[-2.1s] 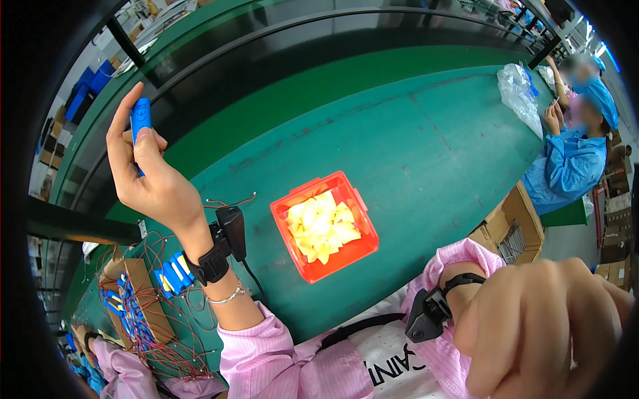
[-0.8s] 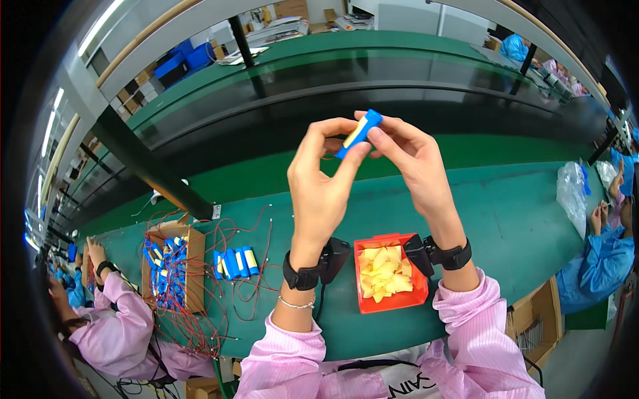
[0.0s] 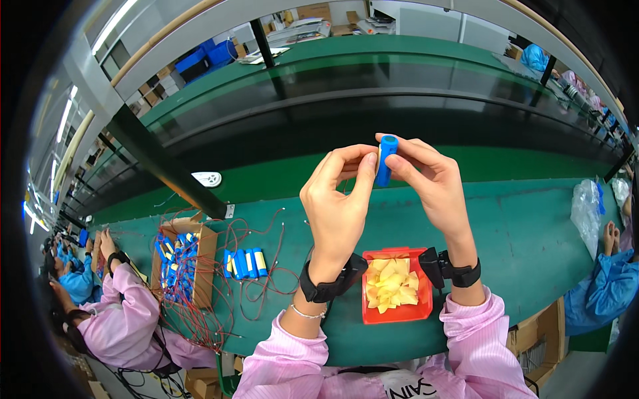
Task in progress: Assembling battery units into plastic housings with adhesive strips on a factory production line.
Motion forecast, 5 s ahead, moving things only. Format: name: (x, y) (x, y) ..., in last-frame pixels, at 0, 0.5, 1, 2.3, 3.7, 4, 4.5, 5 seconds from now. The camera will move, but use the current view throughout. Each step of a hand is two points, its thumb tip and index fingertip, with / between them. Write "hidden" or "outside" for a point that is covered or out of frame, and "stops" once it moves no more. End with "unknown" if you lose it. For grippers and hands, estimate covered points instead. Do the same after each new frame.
blue battery pack with red wire: (385, 160) (388, 162) (380, 165) (515, 127) (424, 135) (411, 133) (402, 133) (450, 140)
white plastic housing: (206, 180) (206, 180) (206, 180) (206, 180) (415, 117) (409, 115) (408, 120) (472, 146)
left hand: (372, 157)/(371, 150) (370, 161)/(368, 154) (365, 159)/(363, 157) (349, 170)/(353, 170) (375, 132)/(403, 111) (364, 135)/(396, 112) (366, 142)/(394, 112) (424, 147)/(426, 142)
right hand: (393, 160)/(384, 137) (391, 165)/(384, 139) (385, 165)/(378, 143) (526, 127)/(515, 107) (412, 149)/(412, 125) (411, 147)/(411, 131) (404, 157)/(407, 138) (440, 136)/(435, 115)

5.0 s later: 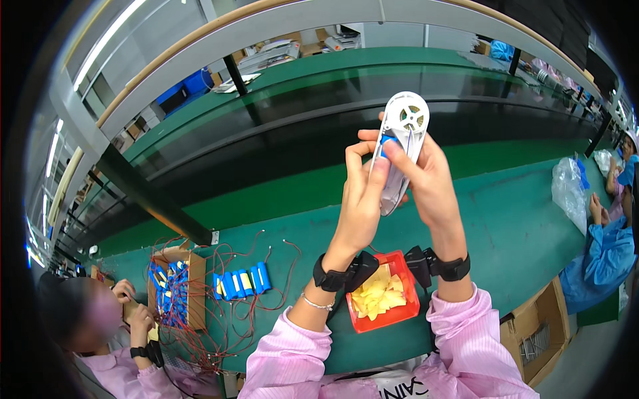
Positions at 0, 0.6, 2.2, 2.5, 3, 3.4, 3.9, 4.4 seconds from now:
blue battery pack with red wire: (387, 146) (318, 154) (320, 197) stops
white plastic housing: (400, 148) (327, 164) (307, 205) stops
blue battery pack with red wire: hidden hidden (255, 242) (253, 188) (370, 155) (394, 162) (315, 161) (346, 173)
yellow adhesive backing strip: hidden hidden hidden (248, 195) (359, 165) (374, 183) (309, 152) (339, 165)
left hand: (376, 156)/(382, 151) (318, 155)/(330, 155) (261, 249)/(248, 246) (261, 191)/(248, 181) (359, 180)/(350, 150) (362, 196)/(351, 175) (311, 165)/(307, 142) (343, 176)/(343, 153)
right hand: (390, 143)/(386, 123) (395, 132)/(403, 117) (411, 217)/(404, 207) (463, 131)/(447, 142) (410, 157)/(384, 140) (424, 146)/(401, 117) (503, 234)/(486, 202) (425, 185)/(425, 167)

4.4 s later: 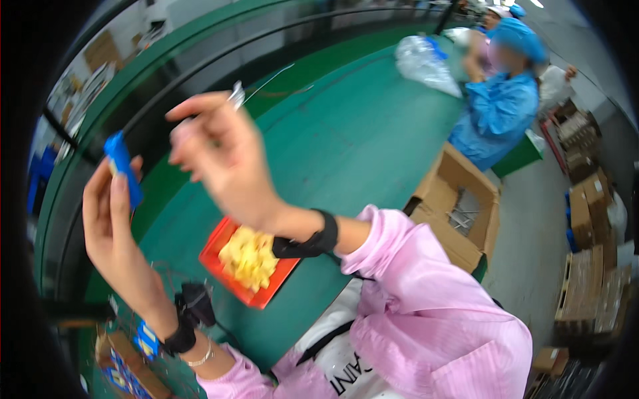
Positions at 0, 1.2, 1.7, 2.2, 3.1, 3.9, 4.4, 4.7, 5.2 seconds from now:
blue battery pack with red wire: (123, 170) (144, 169) (149, 169) (149, 169) (153, 169) (145, 174) (142, 168) (144, 134) (202, 67)
yellow adhesive backing strip: (113, 168) hidden hidden hidden hidden (140, 178) (137, 177) (118, 183) hidden
left hand: (117, 176)/(116, 152) (128, 183)/(127, 178) (136, 183)/(135, 180) unknown
right hand: (189, 128)/(186, 110) (144, 177)/(138, 159) (150, 176)/(148, 161) (151, 176)/(150, 163) (149, 175)/(148, 162) (145, 173)/(140, 161) (146, 169)/(136, 159) (151, 124)/(138, 114) (210, 53)/(200, 53)

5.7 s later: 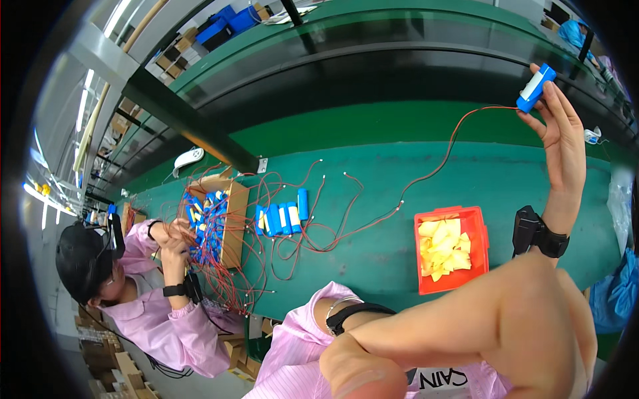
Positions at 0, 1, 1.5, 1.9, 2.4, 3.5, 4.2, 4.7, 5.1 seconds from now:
blue battery pack with red wire: (535, 88) (532, 89) (534, 90) (534, 88) (538, 92) (533, 90) (540, 89) (533, 86) (496, 88)
white plastic housing: (189, 158) (189, 158) (189, 158) (189, 158) (189, 158) (189, 158) (189, 158) (300, 126) outside
left hand: (462, 372)/(495, 326) (466, 390)/(496, 353) (470, 385)/(503, 351) (475, 381)/(506, 350) (492, 381)/(524, 356) outside/(535, 390) (286, 103)/(289, 102) (301, 119)/(296, 112) (337, 39)/(335, 26)
right hand: (551, 92)/(536, 72) (546, 93)/(531, 74) (549, 93)/(534, 72) (549, 93)/(534, 73) (551, 95)/(536, 75) (546, 90)/(531, 71) (551, 90)/(536, 73) (544, 91)/(532, 71) (509, 99)/(490, 66)

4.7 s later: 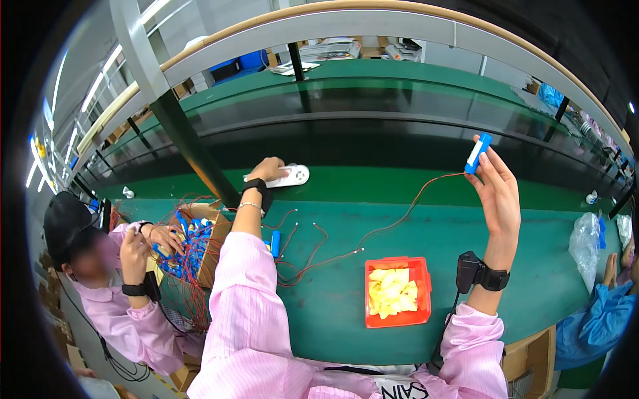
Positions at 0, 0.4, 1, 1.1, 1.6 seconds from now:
blue battery pack with red wire: (478, 153) (437, 158) (404, 170) (401, 170) (389, 169)
white plastic housing: (286, 177) (335, 113) (383, 158) (380, 156) (382, 151)
left hand: (286, 171)/(283, 164) (324, 112)/(325, 100) (370, 146)/(388, 132) (366, 142)/(393, 133) (365, 144)/(395, 138)
right hand: (487, 156)/(479, 140) (444, 165)/(437, 140) (403, 181)/(407, 152) (401, 182)/(406, 152) (397, 184)/(399, 170)

